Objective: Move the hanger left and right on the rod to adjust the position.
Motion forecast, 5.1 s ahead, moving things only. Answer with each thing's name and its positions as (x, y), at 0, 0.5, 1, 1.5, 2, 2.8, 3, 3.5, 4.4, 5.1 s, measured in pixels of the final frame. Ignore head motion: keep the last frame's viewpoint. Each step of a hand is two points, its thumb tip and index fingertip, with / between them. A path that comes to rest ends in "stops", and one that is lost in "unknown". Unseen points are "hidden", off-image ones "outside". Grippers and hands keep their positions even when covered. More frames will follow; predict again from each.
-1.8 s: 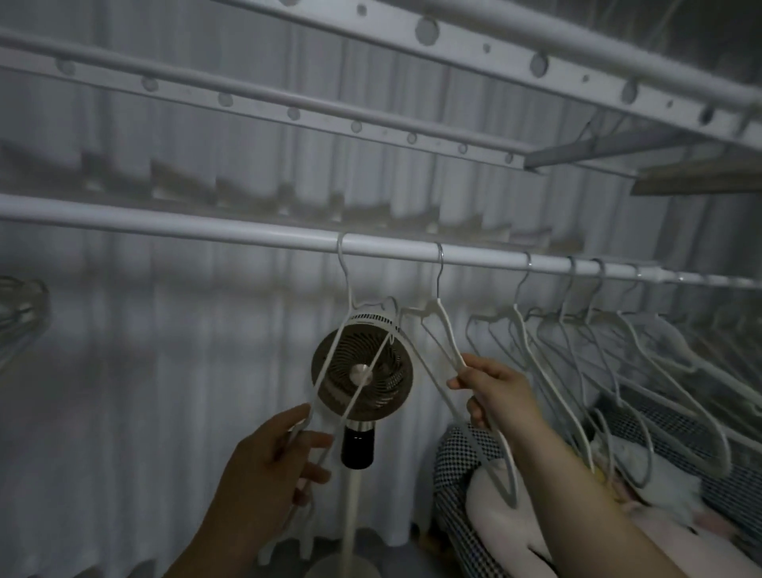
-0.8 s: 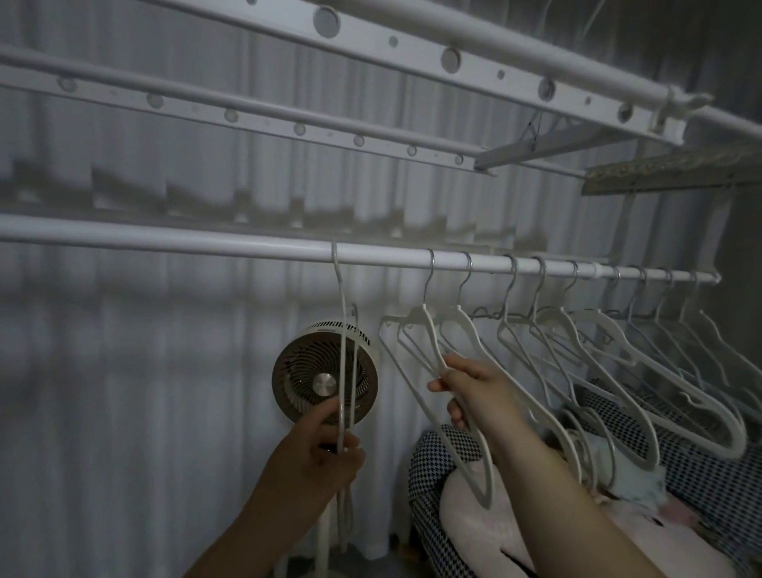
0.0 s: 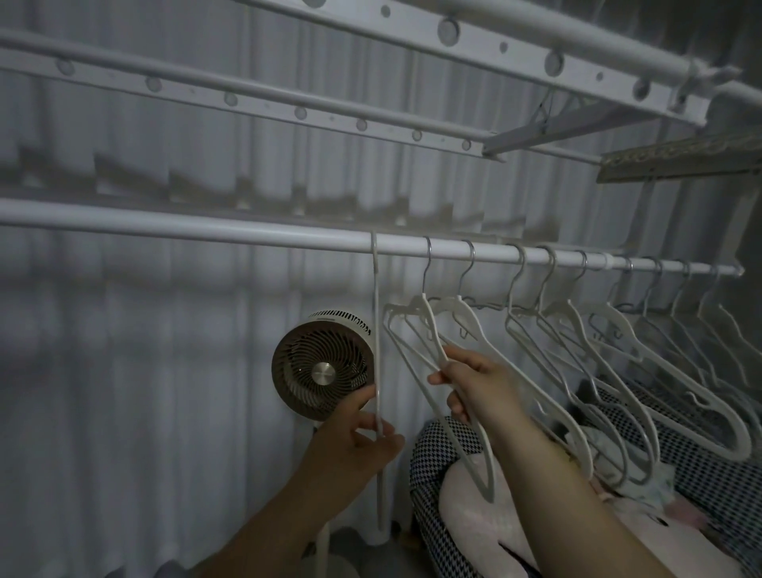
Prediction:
grey wire hanger: (380, 399) (373, 403) (368, 384) stops
white plastic hanger: hidden hidden hidden outside outside outside outside (49, 421) (280, 411) (314, 404)
grey wire hanger: hidden hidden hidden outside outside outside outside outside (183, 409) (218, 407)
left hand: (402, 431)/(385, 380) (406, 434)/(383, 392) (279, 412)/(280, 407) outside outside outside outside outside (172, 399)/(179, 348) (230, 404)/(229, 357)
right hand: (442, 363)/(437, 339) (443, 365)/(436, 345) (428, 331)/(434, 311) outside outside outside outside (120, 331)/(133, 321) (297, 331)/(288, 317) (321, 331)/(313, 317)

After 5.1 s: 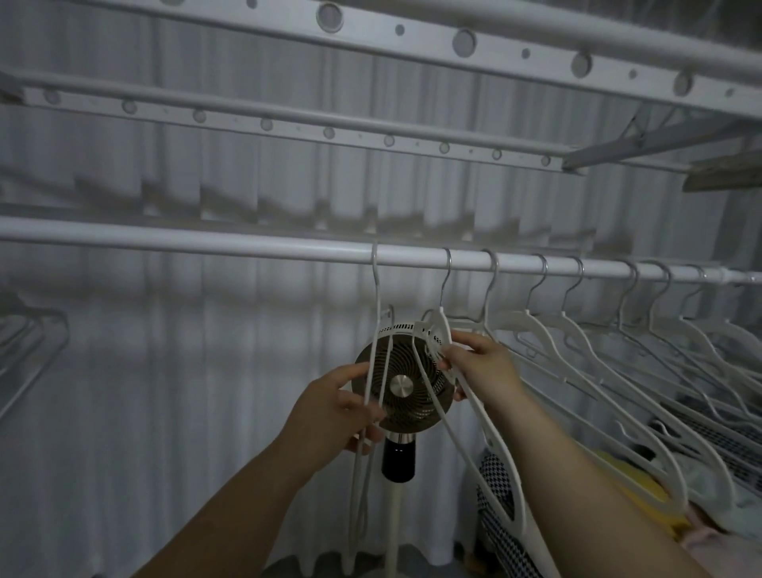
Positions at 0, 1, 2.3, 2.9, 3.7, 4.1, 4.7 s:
white plastic hanger: (467, 411) (468, 407) (430, 409) hidden hidden hidden (446, 401)
grey wire hanger: (371, 411) (393, 402) (352, 406) (394, 394) stops
white plastic hanger: outside outside outside outside outside (43, 399) (257, 411)
white plastic hanger: outside outside outside outside outside outside (101, 386)
left hand: (381, 408)/(385, 366) (407, 405)/(408, 365) (345, 394)/(348, 377) outside outside outside (54, 448)/(73, 395)
right hand: (443, 344)/(431, 331) (444, 342)/(436, 330) (416, 342)/(426, 328) (48, 323)/(19, 309) outside (32, 367)/(42, 366) (260, 371)/(264, 361)

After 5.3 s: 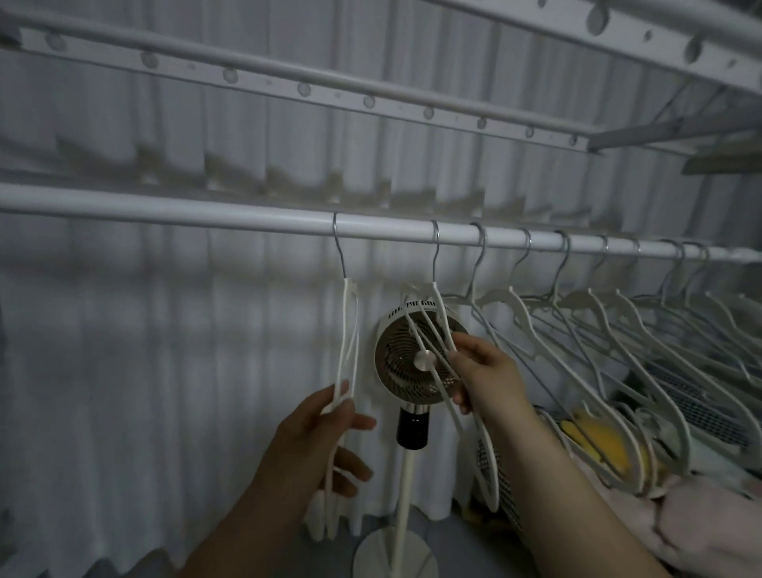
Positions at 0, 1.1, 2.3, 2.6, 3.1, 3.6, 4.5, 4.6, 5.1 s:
white plastic hanger: (455, 381) (434, 379) (389, 395) stops
white plastic hanger: (343, 393) (352, 380) (342, 390) stops
grey wire hanger: outside outside outside outside outside outside (207, 393) (244, 393) (338, 404)
white plastic hanger: outside outside outside outside outside outside (26, 403) (78, 405) (215, 398)
left hand: (351, 397)/(360, 380) (358, 376)/(364, 350) (267, 368)/(284, 376) outside outside outside outside/(8, 430) (37, 471)/(63, 429) (200, 465)/(214, 418)
right hand: (447, 351)/(439, 333) (422, 347)/(415, 332) (421, 309)/(419, 299) (219, 291)/(206, 286) outside outside (159, 359)/(170, 320) (201, 359)/(209, 320) (310, 360)/(318, 323)

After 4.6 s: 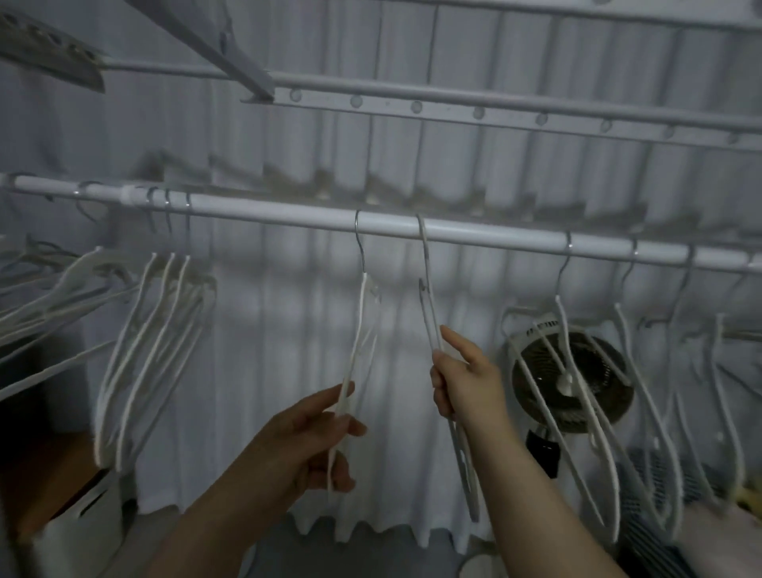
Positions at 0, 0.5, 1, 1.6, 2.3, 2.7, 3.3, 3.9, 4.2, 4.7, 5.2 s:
white plastic hanger: (571, 405) (571, 405) (571, 405) (571, 405) (586, 380) (594, 380) (594, 388) (582, 399) stops
grey wire hanger: (445, 387) (530, 412) (518, 402) (514, 407) (518, 394) stops
white plastic hanger: (355, 375) (453, 387) (451, 389) (444, 386) (455, 394) (456, 389) (469, 379) (405, 381) stops
white plastic hanger: (164, 358) (164, 358) (164, 358) (164, 358) (164, 358) (164, 358) (164, 358) (164, 358) (164, 358) (114, 347) (177, 354)
left hand: (346, 419)/(362, 391) (449, 440)/(462, 403) (452, 435)/(459, 397) (444, 434)/(451, 398) (451, 425)/(466, 406) (454, 427)/(463, 403) (433, 419)/(445, 409) (199, 399)/(212, 390) (11, 400)/(15, 368) (41, 391)/(36, 366) (29, 401)/(36, 352)
right hand: (432, 352)/(433, 320) (524, 366)/(525, 332) (518, 364)/(518, 331) (512, 364)/(511, 332) (602, 372)/(593, 360) (615, 380)/(602, 373) (604, 347)/(602, 341) (450, 337)/(437, 325) (185, 338)/(137, 327) (101, 306)/(162, 313) (172, 323)/(201, 306)

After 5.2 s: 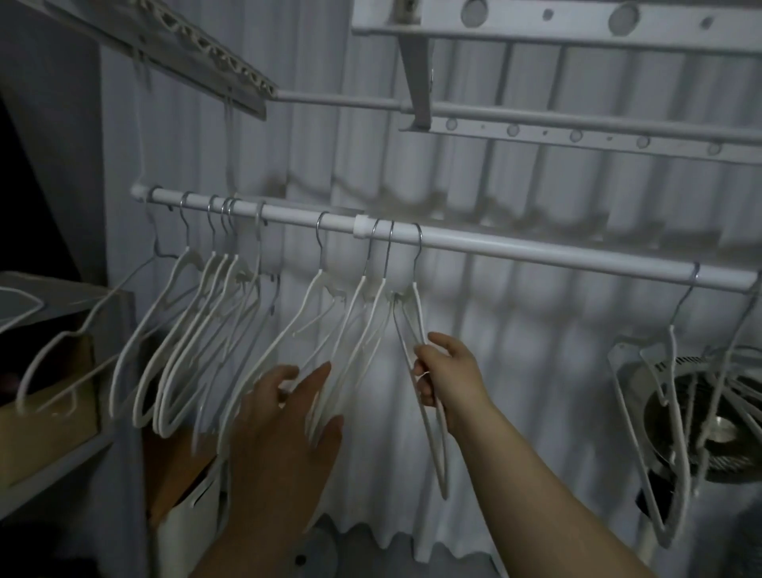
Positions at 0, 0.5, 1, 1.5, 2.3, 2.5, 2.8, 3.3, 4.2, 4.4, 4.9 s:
white plastic hanger: (425, 381) (539, 406) (668, 432) (704, 444) (666, 437) (662, 437) (671, 435) (684, 435) stops
white plastic hanger: (355, 358) (395, 370) (553, 386) (586, 389) (570, 383) (567, 380) (577, 385) (600, 388) (588, 416) stops
white plastic hanger: (333, 352) (333, 352) (333, 352) (333, 352) (333, 352) (333, 352) (333, 352) (333, 352) (333, 352) (333, 352) (385, 380)
white plastic hanger: (283, 352) (283, 352) (283, 352) (283, 352) (283, 352) (283, 352) (283, 352) (283, 352) (283, 352) (283, 352) (312, 352)
left hand: (340, 420)/(330, 374) (390, 411)/(382, 416) (524, 419)/(519, 392) (577, 432)/(559, 389) (550, 422)/(535, 374) (550, 418)/(532, 370) (560, 415)/(537, 373) (554, 413)/(542, 370) (552, 393)/(484, 351) (391, 367)/(358, 351) (311, 407)/(287, 346)
right hand: (414, 350)/(422, 333) (517, 367)/(511, 352) (634, 389)/(622, 374) (661, 395)/(648, 380) (632, 392)/(619, 369) (630, 391)/(617, 374) (638, 389)/(626, 372) (642, 392)/(636, 378) (621, 330)/(623, 303) (512, 296)/(505, 273) (369, 342)/(380, 320)

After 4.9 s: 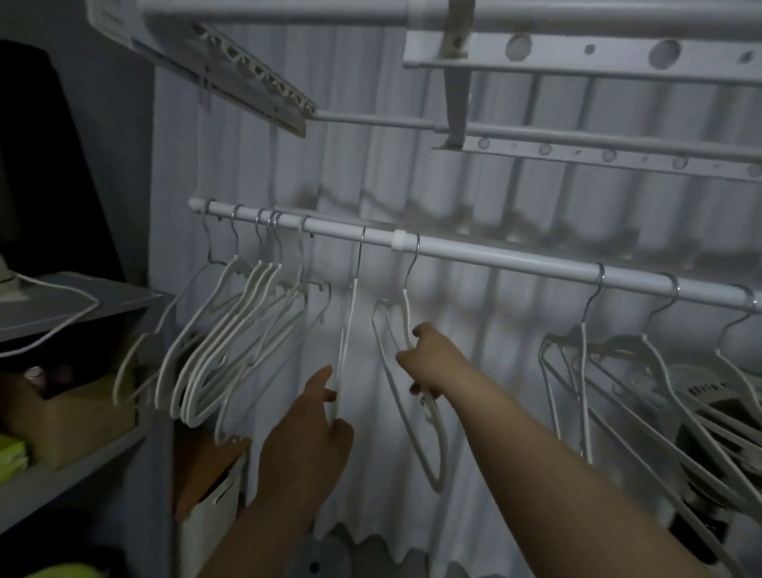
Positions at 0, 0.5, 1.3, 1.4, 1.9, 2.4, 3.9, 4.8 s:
white plastic hanger: (413, 387) (443, 393) (533, 419) (538, 421) (560, 430) (532, 423) (537, 396) (537, 396)
white plastic hanger: (345, 358) (341, 346) (419, 357) (434, 358) (473, 368) (459, 363) (446, 392) hidden
grey wire hanger: (272, 358) (272, 358) (272, 358) (272, 358) (272, 358) (272, 358) (272, 358) (236, 340)
left hand: (345, 409)/(324, 351) (319, 378)/(319, 360) (389, 395)/(396, 370) (399, 399)/(409, 371) (448, 404)/(447, 362) (434, 403)/(433, 361) (333, 420)/(330, 398) (162, 351)/(159, 324)
right hand: (399, 350)/(409, 329) (439, 366)/(432, 347) (525, 378)/(515, 370) (532, 377)/(521, 373) (552, 373)/(548, 370) (526, 367)/(520, 358) (522, 358)/(506, 341) (219, 303)/(222, 316)

